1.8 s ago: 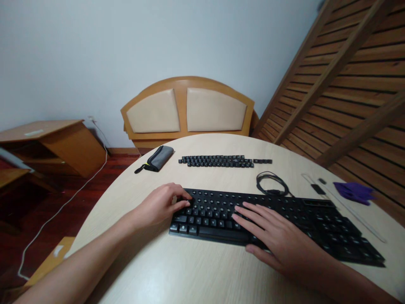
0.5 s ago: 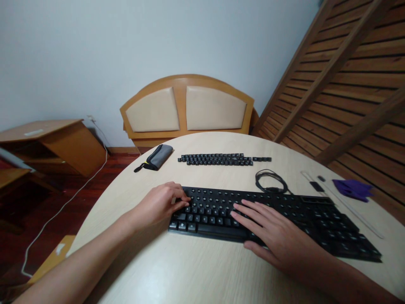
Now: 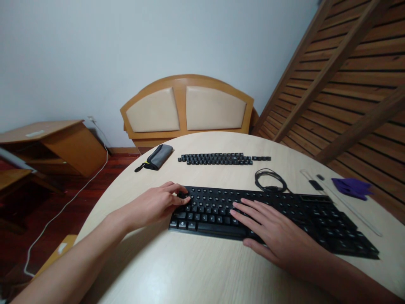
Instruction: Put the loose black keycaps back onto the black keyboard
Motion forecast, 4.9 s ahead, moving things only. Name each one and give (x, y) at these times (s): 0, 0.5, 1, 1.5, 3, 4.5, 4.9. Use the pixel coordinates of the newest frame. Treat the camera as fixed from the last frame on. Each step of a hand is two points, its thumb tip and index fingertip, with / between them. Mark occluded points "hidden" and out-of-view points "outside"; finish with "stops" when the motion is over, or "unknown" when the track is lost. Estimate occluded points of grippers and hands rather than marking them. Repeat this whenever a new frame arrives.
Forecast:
black keycap: (189, 163) (189, 163) (189, 163) (187, 167) (195, 202) (198, 202) (198, 200)
left hand: (182, 203)/(193, 204) (181, 205)/(189, 208) (186, 168)/(188, 162) (185, 168)/(186, 166) (192, 201)/(195, 202) (181, 209)/(198, 206) (184, 203)/(197, 206)
right hand: (244, 237)/(230, 212) (244, 237)/(229, 213) (244, 238)/(229, 213) (244, 238)/(229, 214) (245, 238)/(231, 214) (260, 236)/(247, 194) (260, 236)/(247, 195)

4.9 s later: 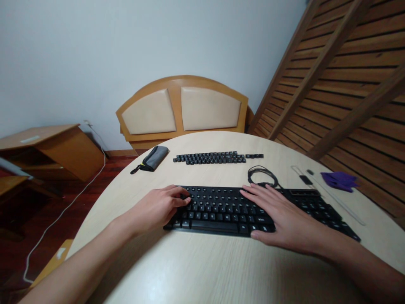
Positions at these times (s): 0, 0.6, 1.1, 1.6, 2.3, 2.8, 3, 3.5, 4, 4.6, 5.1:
black keycap: (188, 162) (188, 162) (188, 165) (189, 184) (195, 199) (196, 200) (195, 200) (195, 199) (196, 201) hidden hidden
left hand: (178, 202)/(191, 205) (182, 168)/(190, 164) (185, 168)/(188, 168) (189, 184)/(190, 183) (194, 200)/(196, 198) (195, 201)/(198, 203) (192, 200)/(197, 202) (192, 199)/(196, 205) (191, 199)/(197, 205) (190, 173)/(194, 171) (189, 169)/(192, 165)

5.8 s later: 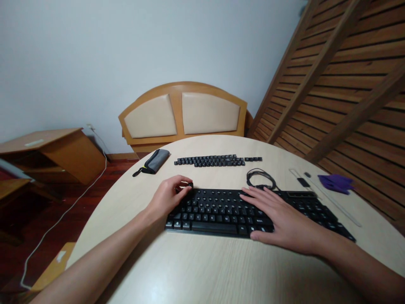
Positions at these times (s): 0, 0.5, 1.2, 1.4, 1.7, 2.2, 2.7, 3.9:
black keycap: (190, 185) (198, 195) (202, 202) (202, 203) (201, 202) (201, 202) (201, 203) hidden
left hand: (190, 187)/(192, 184) (197, 197)/(200, 193) (201, 203)/(203, 204) (199, 203)/(205, 205) (201, 208)/(205, 206) (202, 229)/(208, 207) (202, 231)/(208, 208) (192, 171)/(196, 168)

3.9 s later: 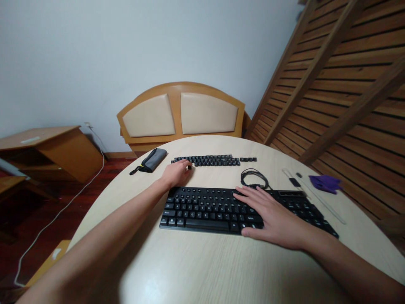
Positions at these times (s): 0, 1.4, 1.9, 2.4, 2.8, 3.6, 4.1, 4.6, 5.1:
black keycap: (190, 167) (202, 198) (203, 200) (204, 200) (204, 200) (202, 199) hidden hidden hidden
left hand: (189, 171)/(192, 167) (201, 200)/(204, 199) (202, 202)/(204, 201) (203, 203)/(205, 202) (201, 202)/(205, 203) (194, 228)/(205, 201) (203, 227)/(206, 204) (194, 176)/(195, 174) (192, 174)/(193, 177)

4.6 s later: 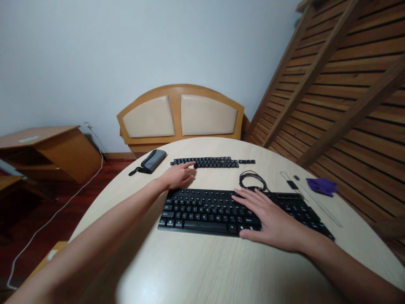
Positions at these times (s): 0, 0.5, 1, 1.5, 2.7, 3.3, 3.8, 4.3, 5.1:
black keycap: (196, 166) (193, 171) (196, 180) (208, 199) (209, 202) hidden hidden hidden hidden
left hand: (193, 177)/(194, 175) (191, 176)/(192, 178) (197, 181)/(198, 180) (206, 202)/(207, 200) (208, 209)/(213, 206) (207, 224)/(212, 204) (205, 229)/(205, 199) stops
right hand: (240, 235)/(231, 198) (240, 235)/(231, 198) (240, 234)/(231, 198) (241, 235)/(231, 198) (241, 235)/(231, 199) (240, 221)/(233, 194) (254, 189)/(247, 187) (242, 172)/(240, 171) (254, 171)/(251, 169)

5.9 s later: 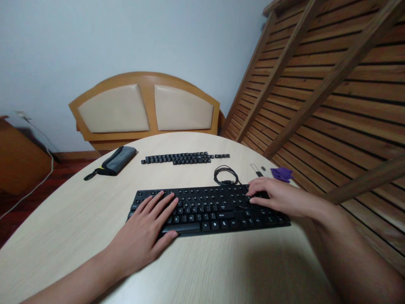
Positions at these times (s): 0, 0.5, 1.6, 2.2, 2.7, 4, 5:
black keycap: hidden hidden hidden hidden hidden (215, 159) (234, 189)
right hand: (249, 200)/(246, 199) (251, 198)/(249, 198) (252, 199)/(248, 197) (252, 198)/(244, 199) (250, 199)/(243, 201) (216, 166)/(214, 161) (236, 191)/(229, 187)

